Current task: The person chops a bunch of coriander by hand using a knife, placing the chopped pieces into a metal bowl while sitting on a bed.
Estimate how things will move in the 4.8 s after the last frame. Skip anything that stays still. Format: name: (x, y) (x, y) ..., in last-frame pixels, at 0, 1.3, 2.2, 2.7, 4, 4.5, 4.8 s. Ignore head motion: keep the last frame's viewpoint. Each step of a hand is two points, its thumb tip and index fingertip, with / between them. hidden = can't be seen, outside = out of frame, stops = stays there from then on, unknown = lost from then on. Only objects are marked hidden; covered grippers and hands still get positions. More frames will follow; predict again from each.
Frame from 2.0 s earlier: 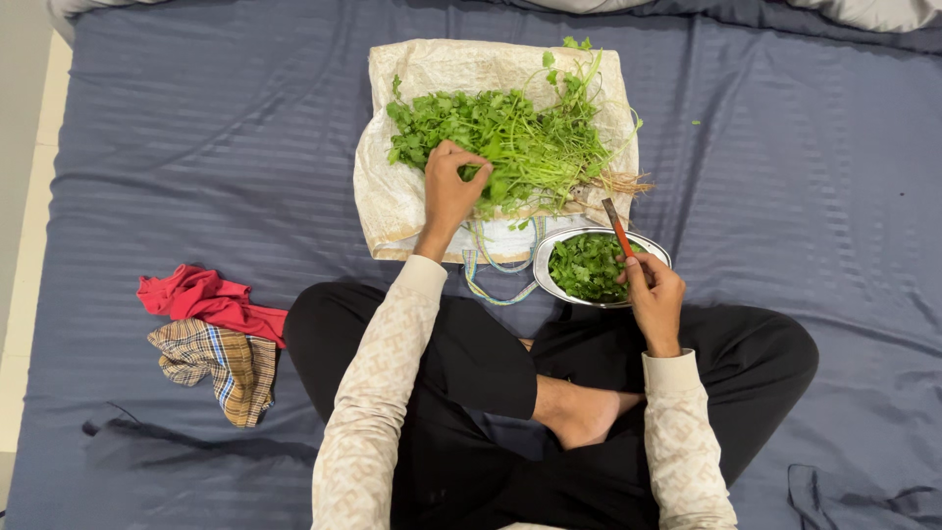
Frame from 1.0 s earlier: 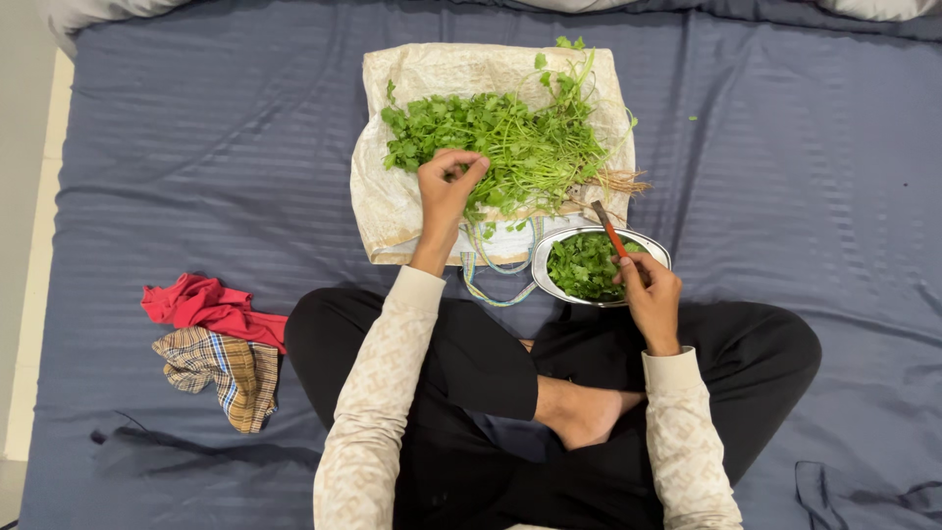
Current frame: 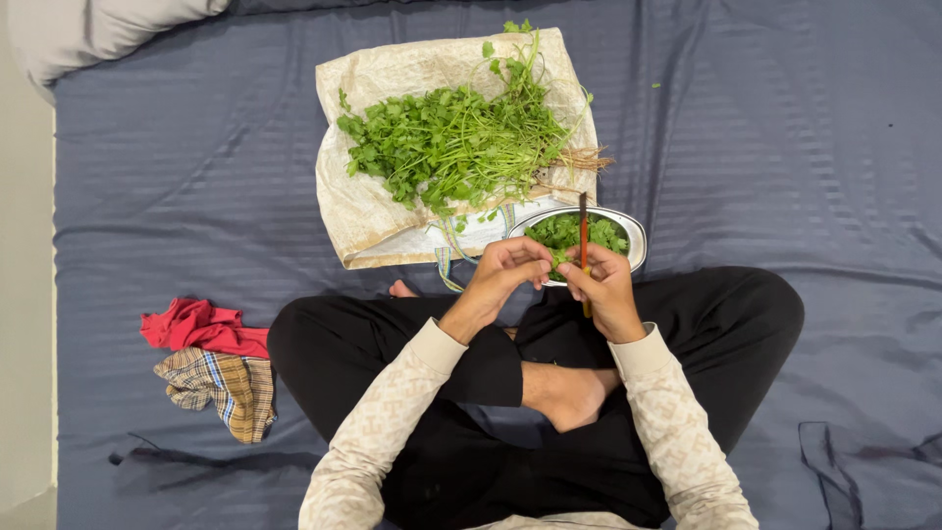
orange and yellow utility knife: (584, 253) (551, 265) (608, 263) (614, 246) (553, 203) (430, 138) (461, 144)
left hand: (548, 265)/(548, 261) (533, 259)/(538, 257) (518, 248)/(517, 248) (504, 233)/(503, 231) (423, 151)/(414, 156) (407, 190)/(412, 188) (384, 169)/(387, 169)
right hand: (562, 267)/(565, 257) (548, 265)/(550, 282) (613, 242)/(614, 247) (595, 266)/(617, 244) (558, 221)/(552, 218) (431, 160)/(418, 136) (478, 170)/(460, 163)

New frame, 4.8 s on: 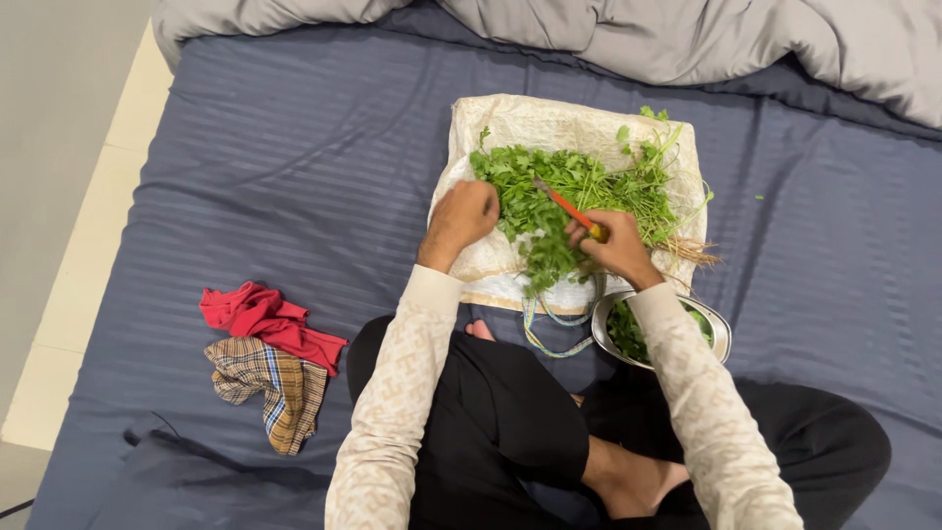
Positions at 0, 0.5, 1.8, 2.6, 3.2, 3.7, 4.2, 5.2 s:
orange and yellow utility knife: (577, 215) (540, 171) (654, 144) (599, 256) (571, 261) (567, 270) (572, 267) (600, 214)
left hand: (500, 219)/(502, 219) (480, 183)/(474, 182) (539, 167)/(541, 155) (510, 185)/(515, 168) (528, 188)/(527, 181) (542, 188)/(536, 184) (544, 184)/(537, 185) (536, 183)/(533, 178)
right hand: (587, 243)/(571, 231) (532, 201)/(544, 180) (625, 176)/(628, 158) (599, 262)/(588, 267) (578, 263)/(568, 269) (571, 266)/(562, 271) (570, 251)/(565, 255) (600, 193)/(598, 207)

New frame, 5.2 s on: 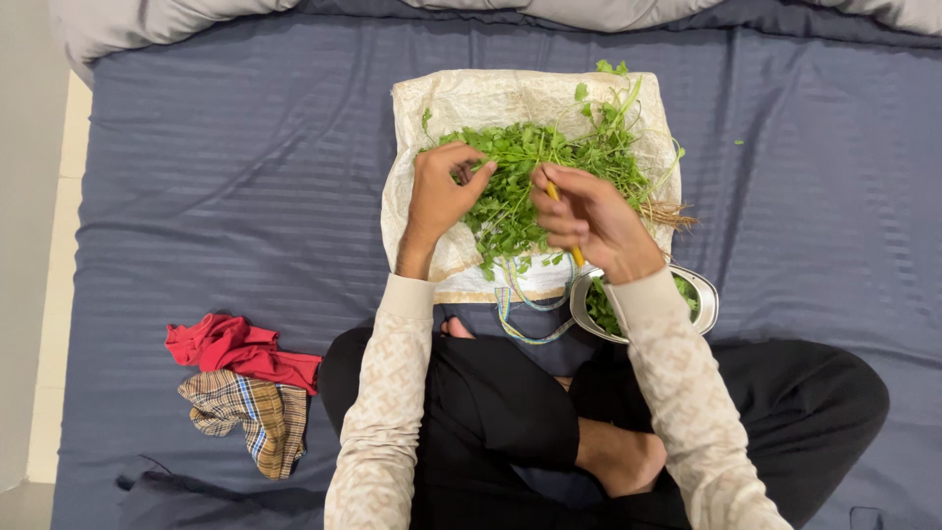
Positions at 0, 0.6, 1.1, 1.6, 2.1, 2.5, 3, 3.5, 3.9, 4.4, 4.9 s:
orange and yellow utility knife: (553, 196) (621, 246) (624, 265) (618, 276) (619, 274) (666, 272) (685, 257) (630, 264) (588, 256) (541, 246) (625, 255)
small coriander sprig: (500, 165) (585, 281) (592, 302) (591, 310) (592, 302) hidden hidden hidden hidden hidden hidden
small coriander sprig: hidden hidden hidden hidden hidden hidden hidden hidden hidden (494, 217) (550, 257)
left hand: (490, 168)/(486, 163) (571, 268)/(582, 279) (588, 297)/(595, 303) (586, 310)/(587, 303) (582, 301)/(577, 298) (557, 274)/(550, 274) (500, 224)/(499, 217) (501, 206)/(495, 205) (491, 191)/(492, 199) (486, 210)/(484, 209) (551, 247)/(554, 236)
right hand: (551, 173)/(551, 189) (599, 279)/(596, 266) (606, 293)/(603, 287) (596, 303)/(593, 293) (597, 299)/(595, 296) (649, 299)/(657, 287) (677, 270)/(687, 268) (635, 270)/(623, 275) (600, 265)/(587, 273) (541, 245)/(535, 249) (610, 268)/(606, 274)

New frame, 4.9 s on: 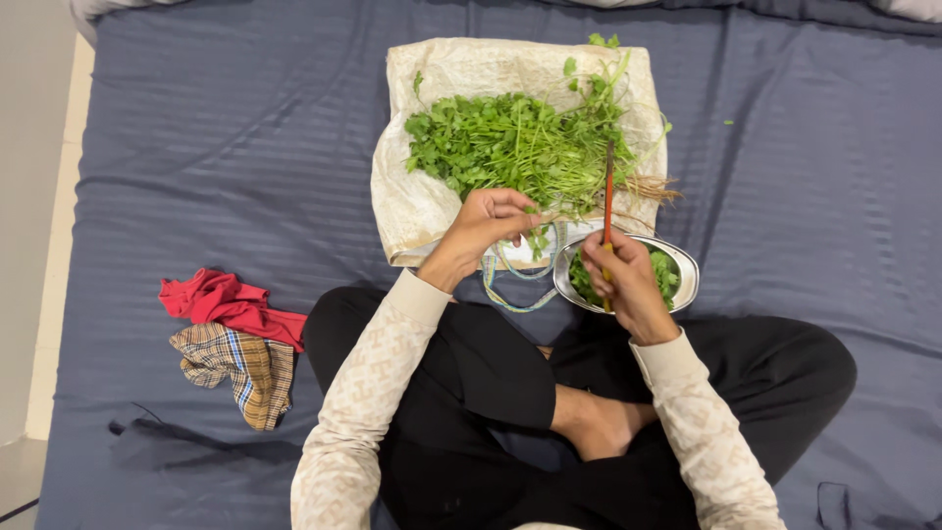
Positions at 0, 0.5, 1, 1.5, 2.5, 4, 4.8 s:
orange and yellow utility knife: (608, 230) (612, 253) (610, 257) (600, 263) (581, 273) (671, 271) (591, 265)
small coriander sprig: (534, 231) (574, 270) (575, 272) (571, 260) (571, 275) (537, 259) (552, 262)
left hand: (535, 221)/(539, 210) (555, 261)/(567, 254) (561, 274)/(562, 265) (553, 266)/(557, 260) (554, 274)/(565, 269) (533, 265)/(530, 258) (541, 267)/(542, 260)
right hand: (592, 243)/(589, 249) (584, 273)/(583, 263) (592, 274)/(580, 265) (609, 260)/(596, 278) (578, 288)/(585, 300) (674, 270)/(687, 284) (595, 268)/(588, 282)

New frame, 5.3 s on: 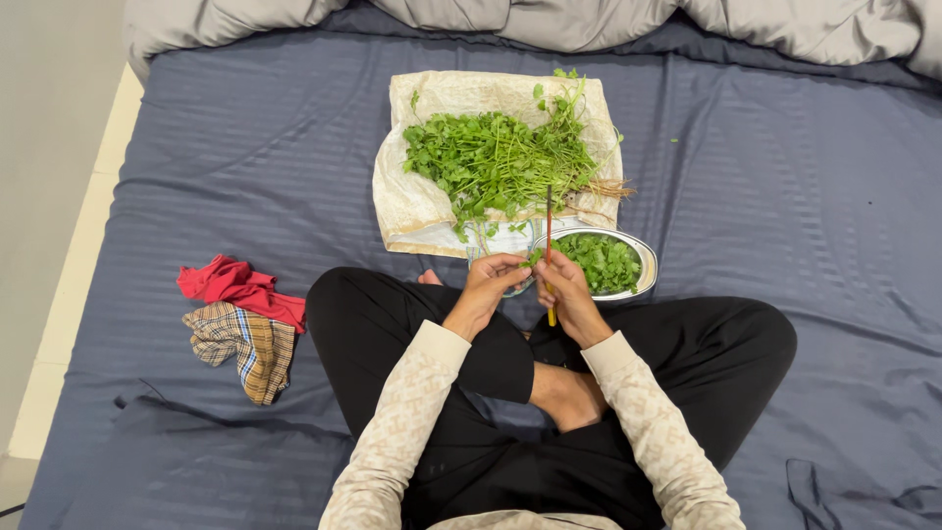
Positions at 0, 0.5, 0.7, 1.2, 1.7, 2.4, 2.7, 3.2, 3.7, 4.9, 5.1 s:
orange and yellow utility knife: (549, 255) (553, 253) (540, 264) (537, 273) (541, 279) (633, 252) (593, 252) (544, 275) (553, 289) (569, 263) (570, 266)
small coriander sprig: (533, 259) (531, 257) (530, 256) (530, 260) (533, 265) (528, 256) (534, 260) (541, 281) stops
left hand: (525, 270)/(526, 263) (521, 268)/(525, 265) (520, 264)/(524, 264) (526, 268)/(527, 269) (528, 269)/(530, 268) (525, 265)/(524, 264) (530, 270)/(529, 266) (537, 280)/(535, 277) (535, 281)/(533, 279) (538, 289)/(541, 267) (543, 296)/(545, 263)
right hand: (542, 262)/(535, 262) (545, 260)/(543, 266) (548, 260)/(533, 277) (544, 268)/(535, 290) (541, 266)/(546, 290) (636, 248)/(644, 258) (601, 253)/(591, 274) (548, 273)/(548, 298) (554, 276)/(567, 299) (545, 281)/(542, 266) (545, 285)/(542, 274)

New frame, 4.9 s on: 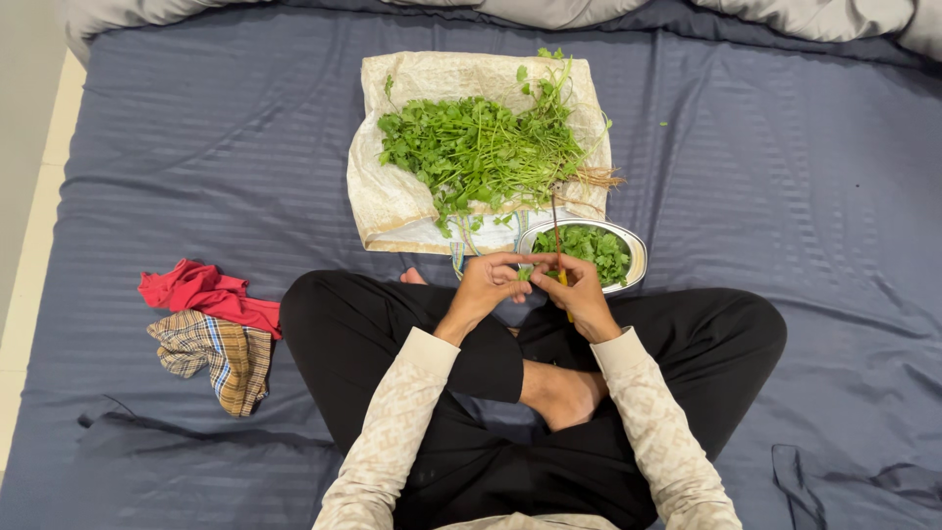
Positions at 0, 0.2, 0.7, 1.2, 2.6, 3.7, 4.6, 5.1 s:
orange and yellow utility knife: (559, 258) (560, 260) (571, 256) (565, 252) (534, 272) (571, 266) (645, 260) (538, 266)
right hand: (535, 277)/(531, 260) (534, 280)/(531, 269) (544, 271)/(545, 268) (553, 262)/(545, 265) (536, 278)/(542, 302) (567, 269)/(578, 295) (620, 256)/(653, 270) (551, 273)/(548, 283)

